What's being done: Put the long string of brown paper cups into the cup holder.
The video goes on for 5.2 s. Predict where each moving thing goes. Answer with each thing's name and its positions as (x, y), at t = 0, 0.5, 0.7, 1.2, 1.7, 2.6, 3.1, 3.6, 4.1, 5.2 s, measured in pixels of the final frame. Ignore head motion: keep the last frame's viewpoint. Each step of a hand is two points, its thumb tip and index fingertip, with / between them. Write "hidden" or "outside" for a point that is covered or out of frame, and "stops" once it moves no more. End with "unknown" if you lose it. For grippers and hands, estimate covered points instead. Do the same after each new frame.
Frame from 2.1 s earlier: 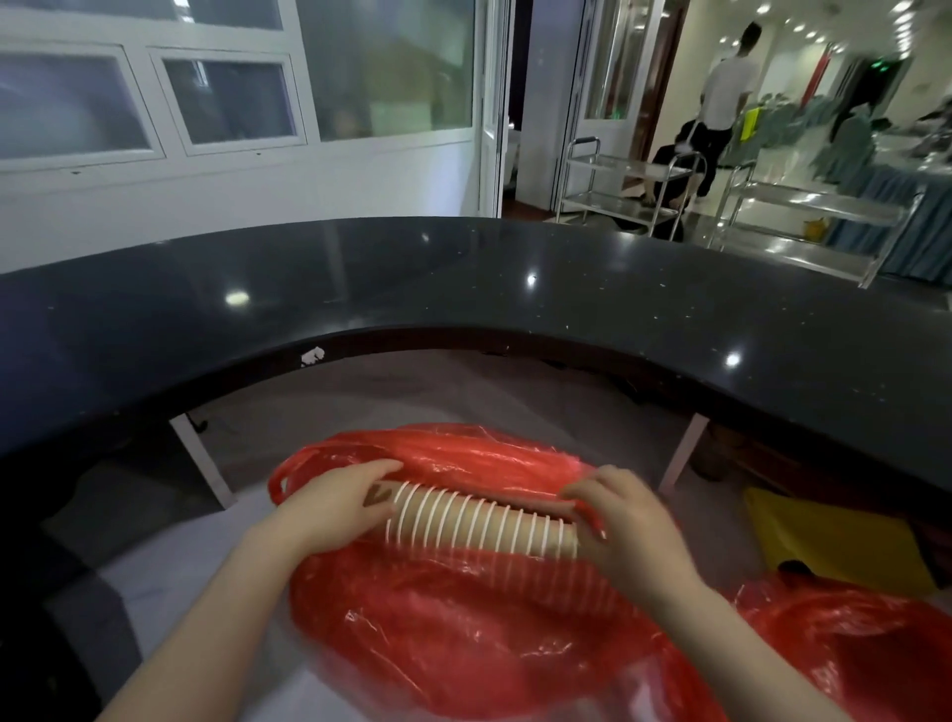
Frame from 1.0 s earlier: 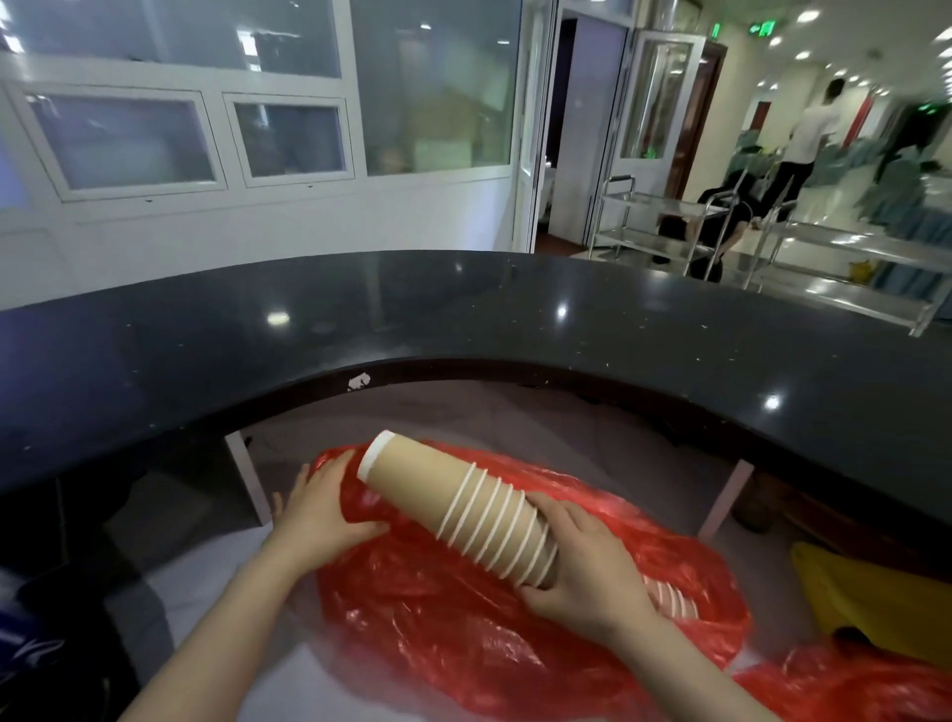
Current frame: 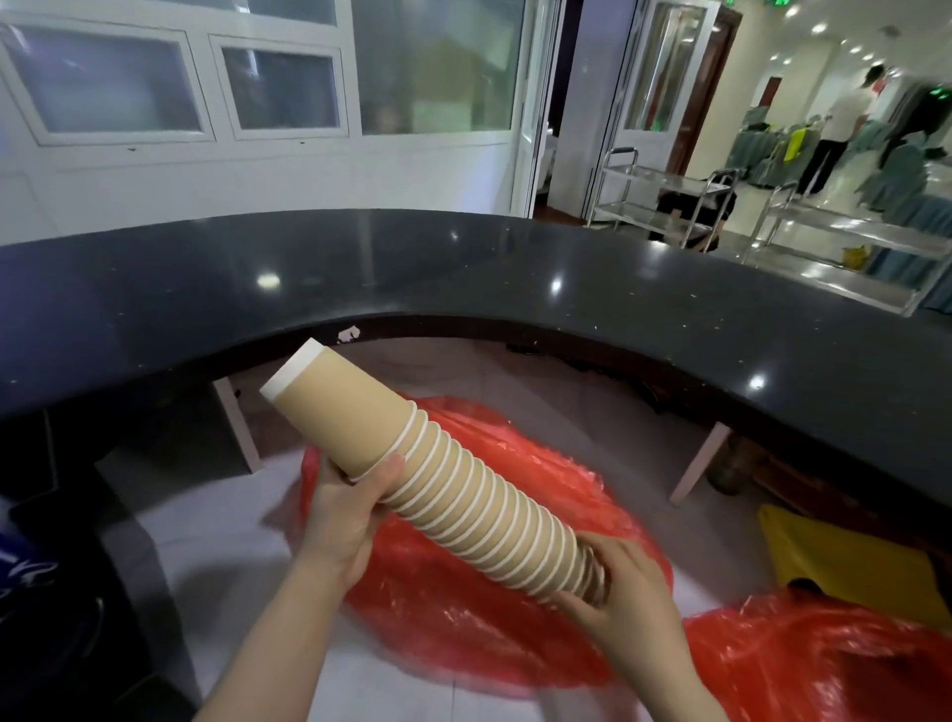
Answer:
long stack of brown paper cups: (439, 479) (440, 501) (430, 501) (326, 404) outside hidden hidden hidden hidden hidden
left hand: (401, 462)/(376, 422) (388, 478)/(361, 439) (380, 479)/(353, 440) (271, 384)/(209, 329) unknown
right hand: (547, 598)/(567, 531) (581, 634)/(596, 567) (592, 605)/(602, 575) (541, 505)/(535, 467) (322, 485)/(322, 439) unknown

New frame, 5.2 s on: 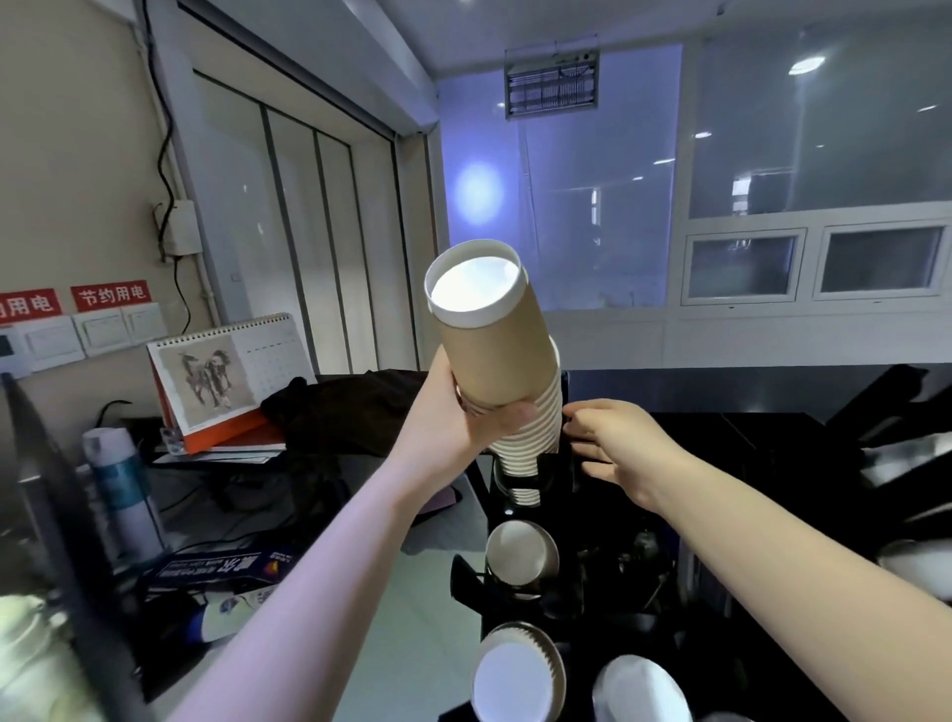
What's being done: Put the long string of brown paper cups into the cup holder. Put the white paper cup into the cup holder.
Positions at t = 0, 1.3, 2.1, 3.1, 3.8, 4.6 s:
left hand: (540, 412)/(494, 342) outside unknown
right hand: (570, 433)/(555, 429) outside unknown

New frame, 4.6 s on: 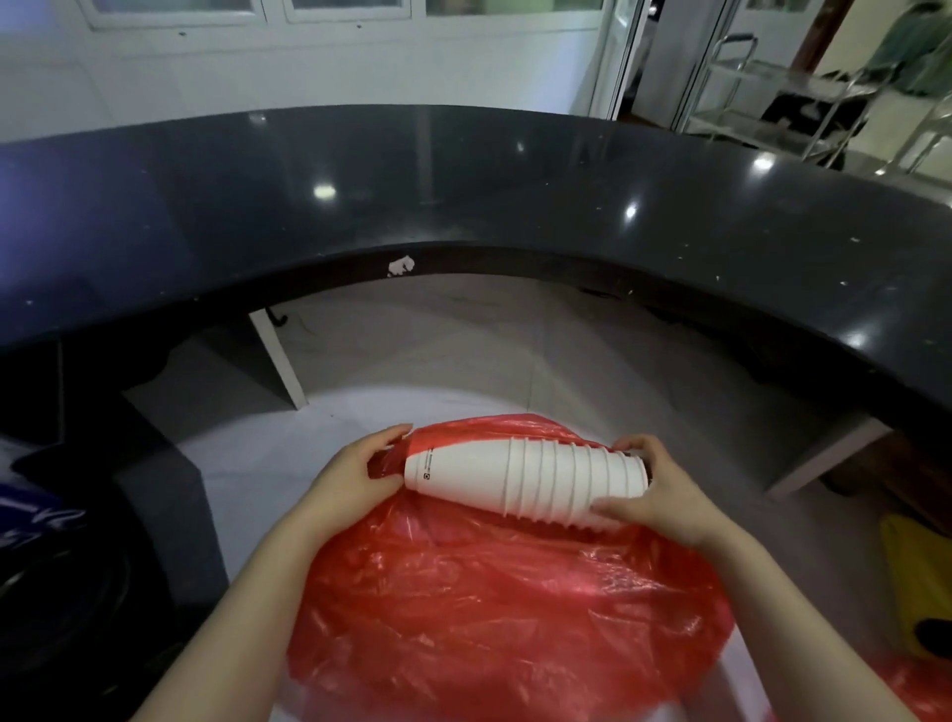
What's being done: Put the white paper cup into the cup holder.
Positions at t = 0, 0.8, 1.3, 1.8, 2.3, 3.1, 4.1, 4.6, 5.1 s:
red plastic bag: (506, 595) (514, 610) (512, 609) outside stops
stack of white paper cups: (524, 479) (532, 494) (541, 467) (507, 503) (361, 569) hidden hidden hidden hidden
left hand: (400, 477)/(414, 421) (406, 511)/(407, 446) (384, 490)/(382, 436) (376, 566)/(317, 485) outside/(60, 676) unknown
right hand: (590, 509)/(614, 449) (603, 500)/(613, 481) (642, 481)/(635, 462) (606, 488)/(612, 446) (496, 528)/(501, 439) unknown

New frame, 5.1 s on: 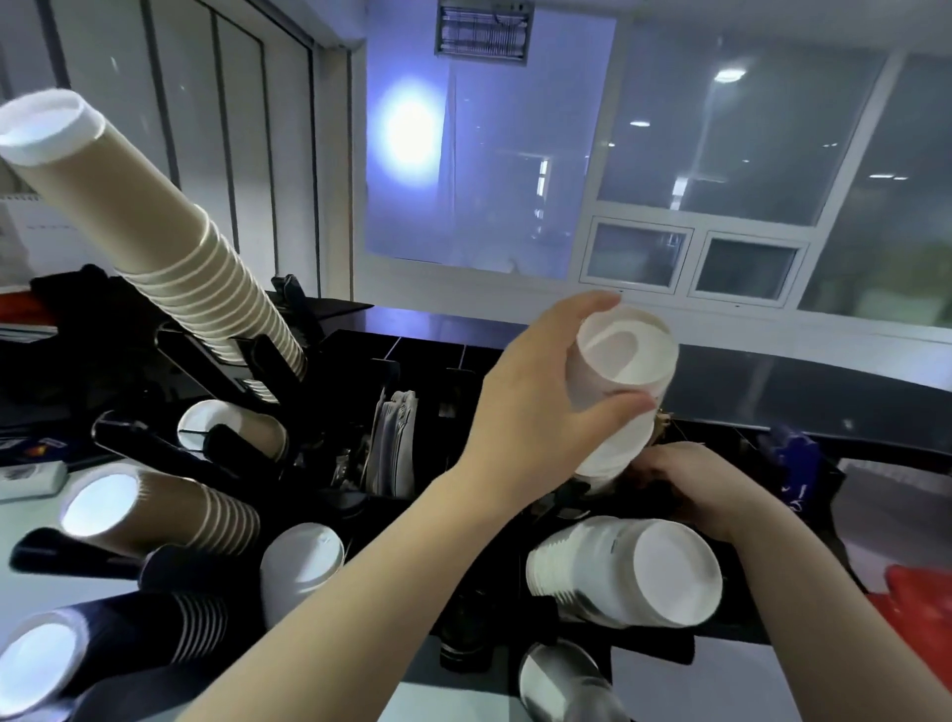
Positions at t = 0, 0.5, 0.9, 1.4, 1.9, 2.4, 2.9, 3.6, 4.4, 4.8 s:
stack of white paper cups: (614, 387) (635, 402) (633, 436) (623, 434) stops
short stack of white paper cups: (647, 572) (647, 572) (647, 572) (638, 565) (635, 555) (647, 539) (667, 543) (722, 718) (623, 653) (614, 688)
left hand: (654, 394)/(619, 292) (671, 414)/(641, 317) (634, 448)/(623, 365) (557, 532)/(551, 483) (611, 634)/(546, 513) (604, 643)/(557, 523) (613, 631)/(597, 525) outside/(598, 646) outside/(560, 678) outside/(560, 653)
right hand: (626, 472)/(619, 478) (636, 474)/(621, 482) (681, 448)/(660, 440) (625, 632)/(653, 540) (594, 631)/(615, 562) (600, 619)/(621, 548) (619, 636)/(659, 538) outside outside/(663, 639) outside/(644, 679)

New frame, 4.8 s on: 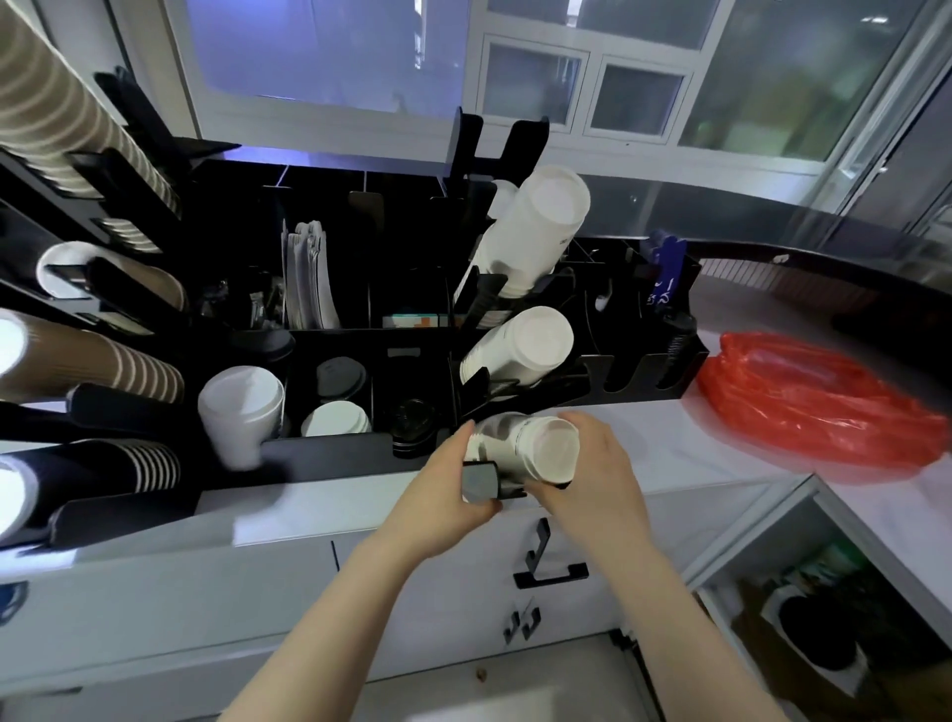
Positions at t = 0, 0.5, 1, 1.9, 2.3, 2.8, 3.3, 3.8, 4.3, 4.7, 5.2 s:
stack of white paper cups: (533, 228) (533, 228) (533, 228) (556, 206) (604, 130) (564, 111) (520, 153) (507, 175) stops
short stack of white paper cups: (533, 447) (535, 451) (511, 458) stops
left hand: (499, 499)/(493, 409) (482, 460)/(467, 383) (493, 329)/(467, 258) (517, 300)/(498, 243) (536, 202)/(508, 129) (524, 178)/(500, 100) (504, 210)/(491, 152) (490, 211)/(481, 159) (500, 235)/(454, 174) (505, 241)/(462, 175) (471, 263)/(473, 238)
right hand: (524, 482)/(556, 415) (553, 444)/(569, 402) (574, 294)/(597, 257) (526, 251)/(535, 217) (553, 188)/(561, 144) (530, 161)/(555, 103) (505, 188)/(534, 121) (520, 183)/(507, 171) (535, 227)/(536, 205) (518, 263)/(536, 194) (507, 279)/(526, 217)

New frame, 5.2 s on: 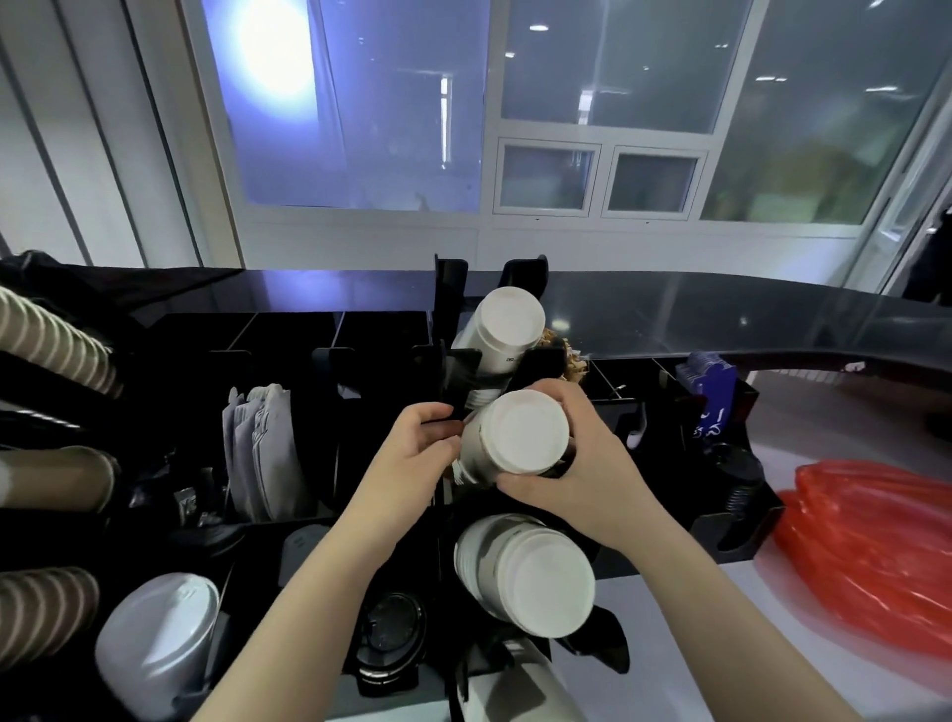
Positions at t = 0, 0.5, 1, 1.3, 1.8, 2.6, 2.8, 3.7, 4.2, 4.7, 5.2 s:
short stack of white paper cups: (516, 436) (521, 436) (519, 432) (517, 426) (519, 431) (518, 436) (519, 438) (536, 431) (519, 431) (524, 429) (543, 406)
left hand: (455, 438)/(457, 407) (466, 434)/(457, 405) (475, 429)/(468, 399) (478, 422)/(462, 410) (484, 421)/(476, 454) (481, 431)/(469, 462) (484, 420)/(475, 458) (472, 423)/(477, 452) (466, 446)/(463, 449) (466, 459)/(466, 433) (494, 473)/(498, 382)
right hand: (495, 480)/(519, 392) (502, 476)/(530, 392) (498, 473)/(523, 387) (555, 398)/(527, 414) (542, 409)/(542, 430) (532, 406)/(534, 425) (533, 404)/(536, 431) (591, 469)/(547, 397) (486, 476)/(527, 382) (490, 460)/(535, 389) (522, 421)/(571, 365)

